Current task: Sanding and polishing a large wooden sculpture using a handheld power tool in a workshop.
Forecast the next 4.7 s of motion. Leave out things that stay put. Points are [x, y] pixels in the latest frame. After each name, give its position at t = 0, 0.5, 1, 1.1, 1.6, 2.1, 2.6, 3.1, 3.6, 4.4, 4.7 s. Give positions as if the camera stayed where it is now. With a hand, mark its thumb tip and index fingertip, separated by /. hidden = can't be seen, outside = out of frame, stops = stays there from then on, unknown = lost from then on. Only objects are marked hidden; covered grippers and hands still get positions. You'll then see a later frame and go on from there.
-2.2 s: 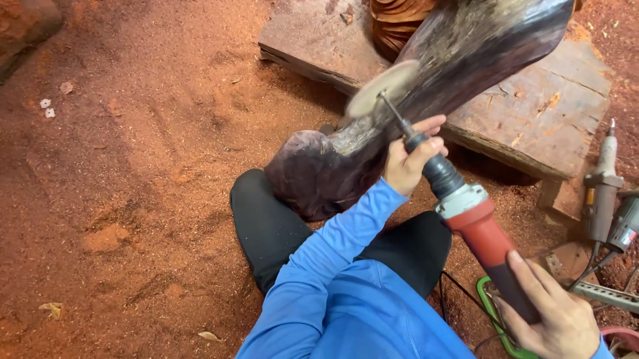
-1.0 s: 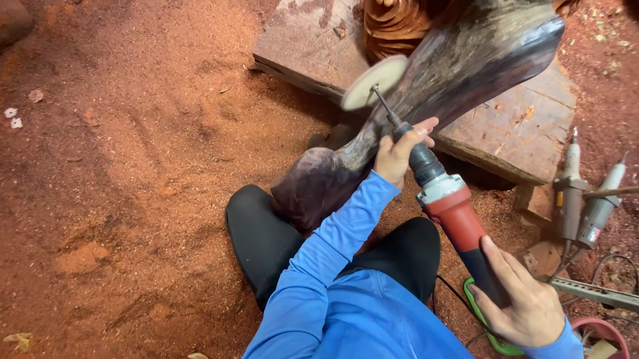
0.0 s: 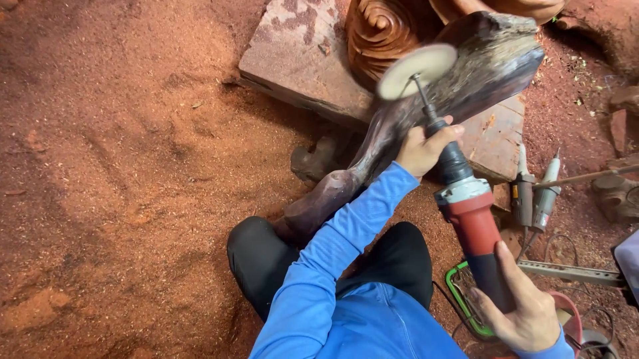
red and black grinder with sanding disc: [463, 193] [462, 174] [469, 180] [465, 172] [474, 176] [491, 181] [495, 182] [499, 182] [499, 179] [505, 190] [505, 192]
left hand: [456, 133]/[453, 125] [457, 113]/[459, 120] [463, 116]/[461, 109] [460, 109]/[466, 113] [477, 110]/[483, 101] [496, 118]/[499, 108] [493, 122]/[502, 108] [503, 122]/[512, 102] [504, 122]/[509, 120] [521, 131]/[519, 134] [523, 134]/[522, 125]
right hand: [479, 298]/[502, 247] [475, 274]/[498, 225] [483, 281]/[504, 235] [481, 278]/[503, 231] [488, 280]/[510, 234] [502, 280]/[525, 236] [511, 279]/[531, 234] [511, 280]/[534, 237] [508, 277]/[530, 236] [505, 284]/[531, 243] [504, 286]/[530, 244]

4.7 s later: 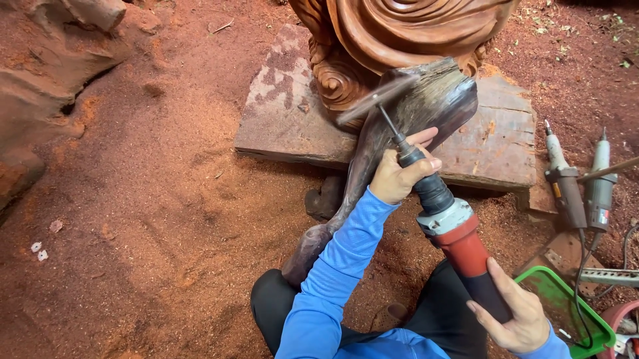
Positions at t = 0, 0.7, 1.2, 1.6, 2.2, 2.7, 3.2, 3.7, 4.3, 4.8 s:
red and black grinder with sanding disc: [445, 217] [433, 208] [414, 196] [407, 201] [386, 208] [390, 229] [404, 237] [406, 235] [417, 240] [414, 251]
left hand: [433, 166]/[436, 154] [412, 155]/[419, 140] [393, 140]/[400, 149] [382, 150]/[402, 135] [361, 168]/[377, 152] [362, 187]/[372, 159] [382, 190]/[383, 161] [386, 188]/[389, 185] [390, 193]/[394, 180] [384, 209]/[390, 204]
right hand: [477, 308]/[490, 262] [477, 306]/[484, 253] [460, 304]/[468, 240] [455, 309]/[468, 243] [432, 316]/[439, 255] [444, 345]/[449, 278] [452, 353]/[462, 287] [457, 353]/[462, 285] outside/[481, 293] outside/[481, 300]

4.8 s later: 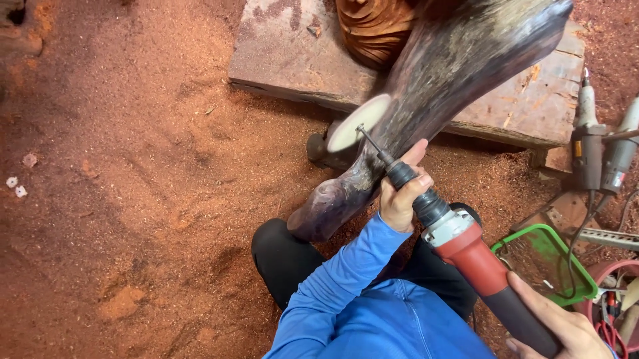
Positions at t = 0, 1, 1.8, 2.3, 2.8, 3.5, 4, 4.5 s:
red and black grinder with sanding disc: [448, 228] [457, 234] [495, 205] [491, 190] [491, 184] [501, 189] [516, 195] [499, 202]
left hand: [425, 183]/[430, 177] [433, 191]/[438, 187] [484, 149]/[475, 119] [472, 132]/[473, 129] [477, 127]/[476, 123] [495, 125]/[484, 87] [515, 133]/[505, 89] [482, 147]/[486, 129]
right hand: [515, 349]/[513, 280] [528, 356]/[522, 285] [534, 333]/[553, 268] [537, 313]/[550, 246] [527, 296]/[542, 237] [525, 301]/[546, 245] [536, 311]/[558, 257] [541, 320]/[552, 261]

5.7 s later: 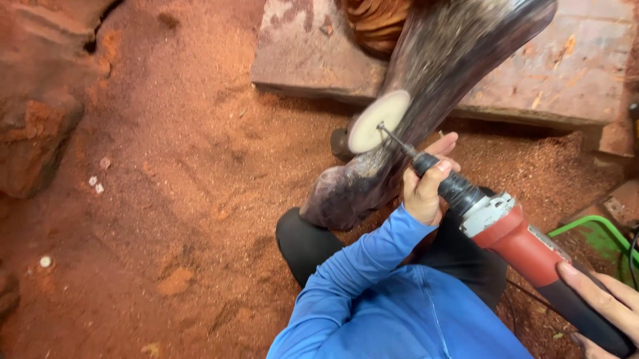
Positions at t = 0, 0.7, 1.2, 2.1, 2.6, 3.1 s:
red and black grinder with sanding disc: [487, 214] [436, 223] [582, 241] [611, 262] [593, 262] [572, 259]
long dark wood piece: [424, 105] [422, 116] [403, 110] [477, 119] [489, 118] [493, 117]
left hand: [444, 170]/[454, 169] [340, 186]/[321, 171] [311, 159]/[299, 159] [370, 111]/[369, 113] [364, 88]/[374, 91] [377, 111]/[374, 86]
right hand: [579, 346]/[562, 272] [465, 310]/[446, 277] [526, 324]/[522, 257] [543, 340]/[539, 275] [532, 343]/[529, 291] [520, 344]/[515, 290]

